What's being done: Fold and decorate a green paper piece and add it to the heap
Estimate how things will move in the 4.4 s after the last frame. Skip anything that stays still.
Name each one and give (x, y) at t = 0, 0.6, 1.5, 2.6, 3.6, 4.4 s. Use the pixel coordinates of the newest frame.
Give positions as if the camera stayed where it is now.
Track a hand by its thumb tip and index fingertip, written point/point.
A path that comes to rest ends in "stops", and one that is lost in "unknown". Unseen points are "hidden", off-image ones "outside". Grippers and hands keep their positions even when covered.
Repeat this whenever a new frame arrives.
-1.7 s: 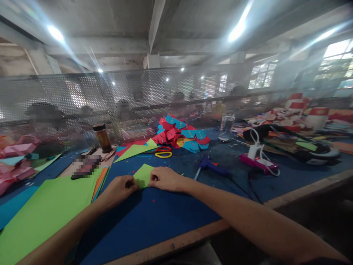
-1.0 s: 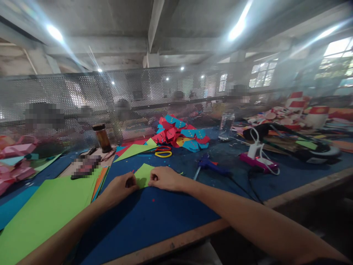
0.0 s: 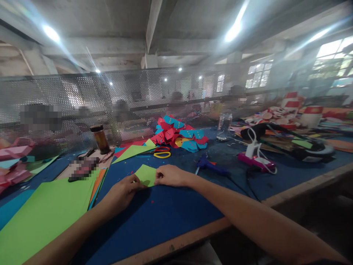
green paper triangle: (146, 175) (147, 176) (148, 176) (146, 174) (140, 177) (138, 179)
left hand: (136, 187)/(148, 189) (137, 187)/(148, 189) (138, 188)/(147, 189) (140, 187)/(148, 189) (133, 190)/(132, 192) (115, 196)/(115, 199)
right hand: (155, 184)/(157, 182) (169, 180)/(171, 179) (178, 178)/(180, 177) (166, 168)/(158, 161) (144, 187)/(147, 185) (144, 187)/(147, 184)

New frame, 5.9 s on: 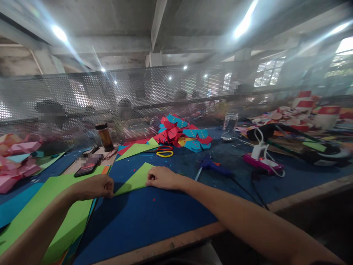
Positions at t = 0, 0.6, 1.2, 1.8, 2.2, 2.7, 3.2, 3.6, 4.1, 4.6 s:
left hand: (112, 194)/(110, 197) (128, 188)/(127, 189) (127, 189)/(126, 189) (122, 192)/(121, 191) (128, 186)/(128, 187) (135, 186)/(136, 189) (135, 186)/(136, 190) (137, 184)/(136, 189) (137, 185)/(136, 189) (139, 185)/(140, 187)
right hand: (146, 185)/(149, 184) (146, 185)/(149, 183) (146, 185)/(150, 183) (147, 185)/(149, 183) (147, 185)/(149, 183) (148, 184)/(150, 183) (148, 185)/(149, 183) (148, 184)/(150, 183) (159, 181)/(159, 182) (161, 180)/(160, 181)

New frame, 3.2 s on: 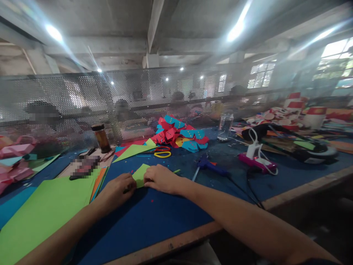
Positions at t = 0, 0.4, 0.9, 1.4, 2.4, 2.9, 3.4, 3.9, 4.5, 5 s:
left hand: (133, 188)/(134, 191) (134, 186)/(134, 191) (134, 186)/(134, 190) (136, 186)/(137, 189) (134, 186)/(133, 191) (124, 190)/(128, 191) (113, 191)/(117, 194) (106, 194)/(110, 196) (127, 189)/(130, 191) (131, 188)/(131, 190)
right hand: (145, 186)/(147, 185) (146, 185)/(147, 184) (157, 182)/(157, 182) (159, 181)/(158, 182) (169, 178)/(166, 180) (169, 177)/(166, 180) (170, 177)/(167, 179) stops

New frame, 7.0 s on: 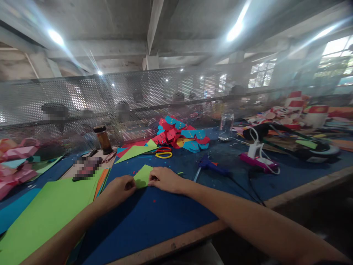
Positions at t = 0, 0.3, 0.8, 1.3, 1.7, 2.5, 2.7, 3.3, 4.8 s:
left hand: (134, 186)/(132, 191) (134, 187)/(131, 190) (129, 189)/(127, 191) (125, 191)/(122, 192) (124, 191)/(120, 193) (122, 194)/(119, 193) (136, 188)/(134, 190) (141, 185)/(137, 188) (141, 186)/(148, 187)
right hand: (149, 184)/(151, 183) (149, 184)/(151, 183) (149, 184)/(152, 182) (151, 184)/(153, 182) (154, 182)/(157, 181) (158, 182)/(160, 180) (158, 182)/(160, 180) (158, 182)/(161, 179) (172, 178)/(173, 176)

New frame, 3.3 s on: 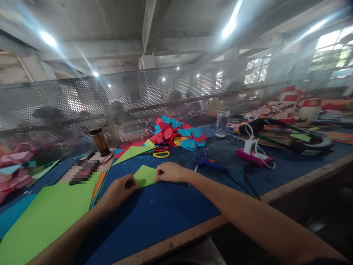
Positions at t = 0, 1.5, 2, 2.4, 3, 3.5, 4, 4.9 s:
left hand: (138, 186)/(135, 188) (138, 186)/(145, 187) (137, 186)/(145, 187) (137, 186)/(146, 187) (135, 187)/(144, 188) (136, 187)/(139, 189) (136, 187)/(138, 190) (132, 188)/(136, 191)
right hand: (156, 182)/(159, 178) (170, 177)/(171, 175) (176, 175)/(176, 174) (169, 157)/(165, 157) (149, 185)/(150, 183) stops

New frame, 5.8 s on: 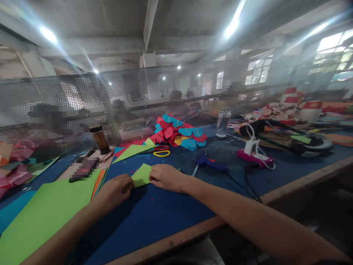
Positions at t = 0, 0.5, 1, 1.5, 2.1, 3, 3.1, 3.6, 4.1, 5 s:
left hand: (126, 188)/(133, 189) (125, 188)/(129, 189) (127, 185)/(128, 188) (127, 186)/(125, 188) (127, 187)/(122, 188) (123, 189)/(119, 190) (122, 190)/(118, 190) (121, 191)/(117, 191) (120, 190)/(120, 189) (139, 183)/(134, 185)
right hand: (152, 182)/(152, 181) (153, 181)/(153, 181) (152, 180)/(153, 178) (152, 179)/(156, 176) (156, 177)/(159, 175) (163, 174)/(162, 173) (163, 174)/(162, 173) (164, 174)/(162, 173) (167, 174)/(163, 174) (168, 174)/(163, 174)

